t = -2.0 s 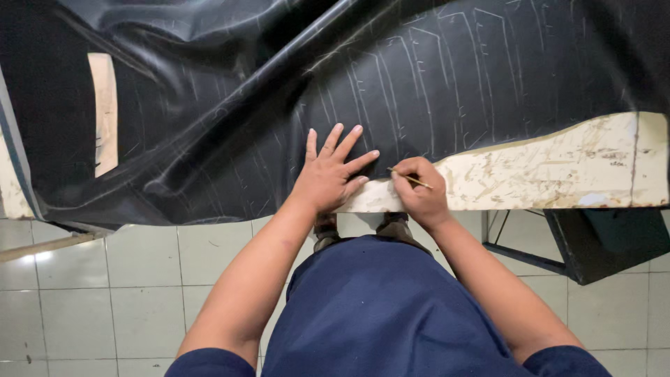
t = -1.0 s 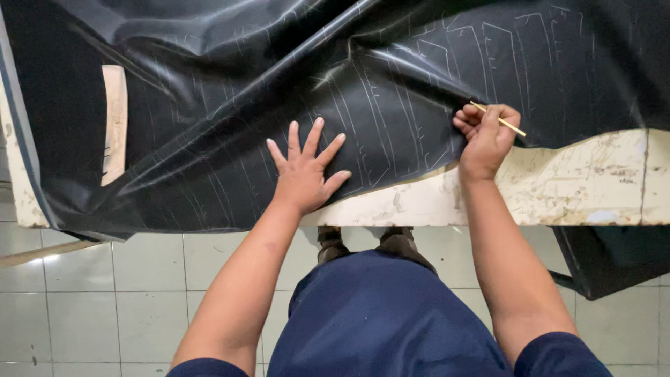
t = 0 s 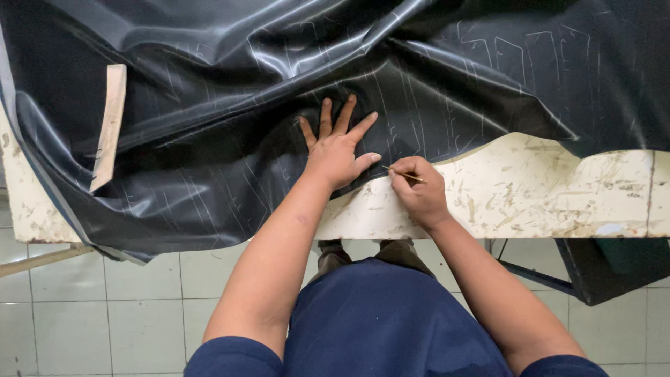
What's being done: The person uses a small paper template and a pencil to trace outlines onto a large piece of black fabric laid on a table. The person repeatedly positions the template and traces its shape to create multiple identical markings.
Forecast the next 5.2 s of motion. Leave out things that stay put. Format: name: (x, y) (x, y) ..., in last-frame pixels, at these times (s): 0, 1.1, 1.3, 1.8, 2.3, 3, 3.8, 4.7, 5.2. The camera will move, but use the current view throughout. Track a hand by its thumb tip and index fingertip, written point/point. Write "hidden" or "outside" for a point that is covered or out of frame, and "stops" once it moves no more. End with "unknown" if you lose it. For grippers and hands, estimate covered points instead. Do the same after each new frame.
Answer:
large black fabric sheet: (314, 94) (278, 111) (275, 114) (279, 115) (282, 85) (266, 80) (271, 69) (244, 81) (239, 83)
thin gold pencil: (405, 175) (354, 203) (351, 204) (381, 172) (390, 154) (332, 184) (336, 187) (294, 201) (306, 207)
left hand: (378, 161)/(376, 116) (326, 183)/(335, 145) (327, 183)/(336, 145) (295, 177)/(290, 156) (315, 145)/(309, 107) (295, 166)/(304, 142) (280, 171)/(295, 145) (262, 208)/(273, 149) (240, 200)/(241, 175)
right hand: (392, 175)/(396, 172) (340, 203)/(344, 200) (338, 202)/(343, 199) (371, 168)/(377, 163) (380, 151)/(387, 145) (319, 180)/(325, 177) (322, 180)/(327, 179) (284, 197)/(289, 196) (292, 202)/(299, 200)

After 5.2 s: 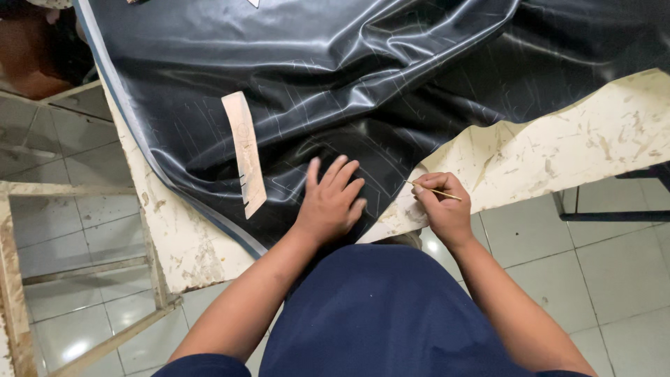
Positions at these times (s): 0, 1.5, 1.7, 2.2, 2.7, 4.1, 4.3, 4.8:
large black fabric sheet: (345, 89) (333, 84) (331, 84) (328, 87) (341, 77) (435, 68) (432, 80) (430, 82)
thin gold pencil: (435, 191) (399, 198) (391, 203) (380, 208) (411, 197) hidden hidden (580, 203)
long curved paper template: (245, 153) (245, 153) (245, 153) (245, 153) (245, 153) (237, 155) (243, 151) (338, 143)
left hand: (364, 202)/(363, 177) (366, 175)/(364, 135) (369, 152)/(361, 112) (370, 141)/(360, 104) (363, 140)/(362, 112) (264, 189)/(238, 182) (257, 193)/(248, 184) (329, 194)/(322, 176)
right hand: (418, 189)/(425, 186) (384, 199)/(389, 196) (377, 206)/(380, 203) (369, 210)/(370, 206) (397, 197)/(396, 197) (504, 179)/(522, 155) (512, 196)/(521, 183) (609, 177)/(578, 187)

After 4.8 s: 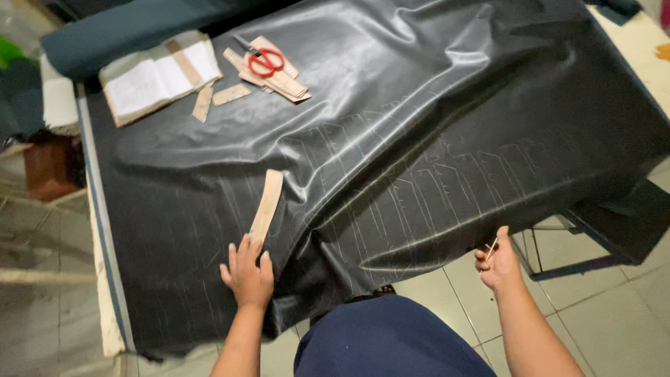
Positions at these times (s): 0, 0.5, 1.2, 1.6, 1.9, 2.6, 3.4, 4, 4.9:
large black fabric sheet: (356, 162) (364, 164) (346, 148) (344, 146) (349, 149) stops
thin gold pencil: (492, 248) (535, 253) (439, 217) (384, 197) hidden hidden (312, 220) (351, 170) (465, 172)
long curved paper template: (266, 210) (263, 220) (279, 221) (279, 221) (279, 221) (278, 226) (287, 221) (273, 128) (273, 128)
small notched paper template: (202, 103) (202, 103) (202, 103) (202, 103) (202, 103) (202, 103) (209, 107) (207, 122) (454, 170)
left hand: (267, 257)/(261, 242) (270, 267)/(259, 253) (171, 304)/(123, 325) (153, 322)/(149, 333) (154, 321)/(124, 324) (224, 158)/(205, 141) (220, 132)/(200, 112) (221, 135)/(214, 137) (375, 209)/(365, 184)
right hand: (504, 221)/(487, 234) (511, 247)/(517, 255) (373, 204)/(374, 184) (377, 206)/(380, 183) (377, 210)/(381, 185) (300, 226)/(275, 215) (319, 230)/(315, 212) (336, 176)/(341, 173) (453, 174)/(458, 168)

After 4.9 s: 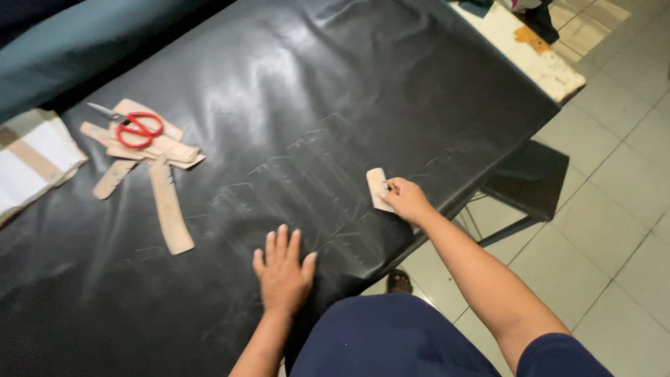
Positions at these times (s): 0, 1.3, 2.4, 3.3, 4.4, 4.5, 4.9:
thin gold pencil: (389, 186) (436, 103) hidden (425, 106) (410, 153) (407, 154) hidden
small notched paper template: (379, 190) (407, 131) (397, 138) (407, 115) (387, 164) (384, 165) (380, 167)
left hand: (312, 256)/(294, 232) (373, 212)/(357, 195) (384, 205)/(354, 194) (398, 184)/(385, 163) (388, 186)/(379, 168) (388, 186)/(381, 166) (379, 188)/(379, 166)
right hand: (379, 193)/(382, 184) (426, 109)/(431, 101) (418, 134)/(409, 121) (418, 117)/(420, 109) (409, 167)/(400, 151) (408, 168)/(396, 152) (405, 168)/(392, 153)

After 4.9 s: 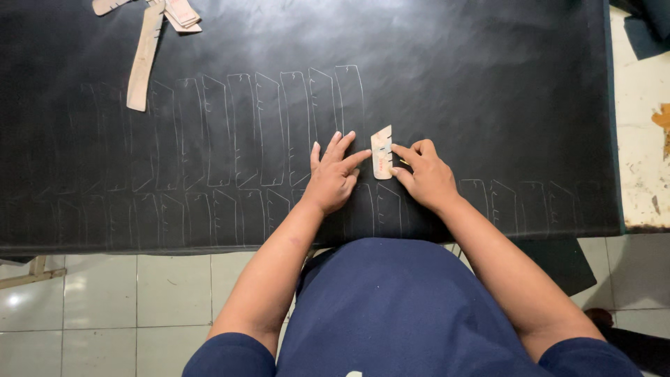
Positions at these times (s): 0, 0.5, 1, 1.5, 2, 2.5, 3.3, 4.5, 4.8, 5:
thin gold pencil: hidden hidden hidden hidden hidden hidden (549, 185) (405, 176) (405, 173) (398, 168)
left hand: (355, 174)/(370, 153) (355, 175)/(371, 156) (356, 175)/(372, 155) (357, 175)/(372, 155) (366, 175)/(371, 155) (374, 172)/(369, 162) (373, 171)/(368, 162) (375, 172)/(370, 153) (377, 178)/(381, 170) (385, 187)/(386, 168)
right hand: (395, 172)/(395, 148) (394, 171)/(394, 148) (395, 171)/(394, 148) (395, 171)/(394, 148) (395, 171)/(394, 148) (432, 182)/(429, 169) (529, 180)/(543, 168) (396, 178)/(392, 160) (398, 181)/(394, 161) (406, 144)/(400, 138)

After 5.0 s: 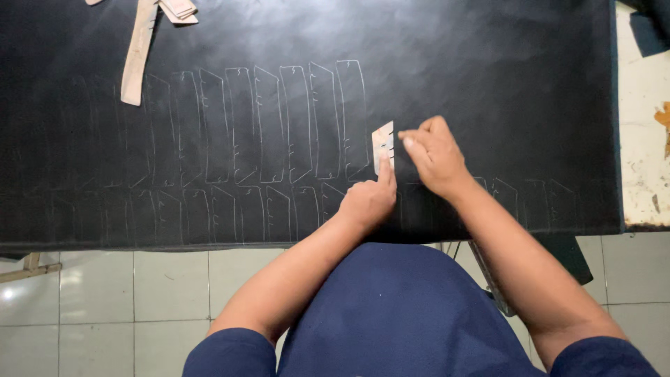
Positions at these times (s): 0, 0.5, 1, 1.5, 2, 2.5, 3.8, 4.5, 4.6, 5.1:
thin gold pencil: (399, 164) (379, 150) (378, 131) (384, 123) (400, 115) (403, 125) (403, 167) (383, 163) (389, 155) (403, 141)
left hand: (385, 184)/(387, 165) (390, 187)/(382, 163) (392, 185)/(384, 158) (385, 174)/(389, 168) (379, 168)/(386, 155) (377, 161)/(380, 157) (371, 162)/(378, 160) (371, 163)/(377, 161) (375, 167)/(378, 161) (377, 170)/(377, 162)
right hand: (407, 141)/(402, 135) (373, 153)/(377, 156) (374, 131)/(377, 130) (381, 124)/(382, 123) (398, 116)/(399, 114) (400, 127)/(401, 124) (399, 173)/(399, 169) (383, 167)/(380, 162) (391, 158)/(390, 155) (396, 143)/(395, 139)

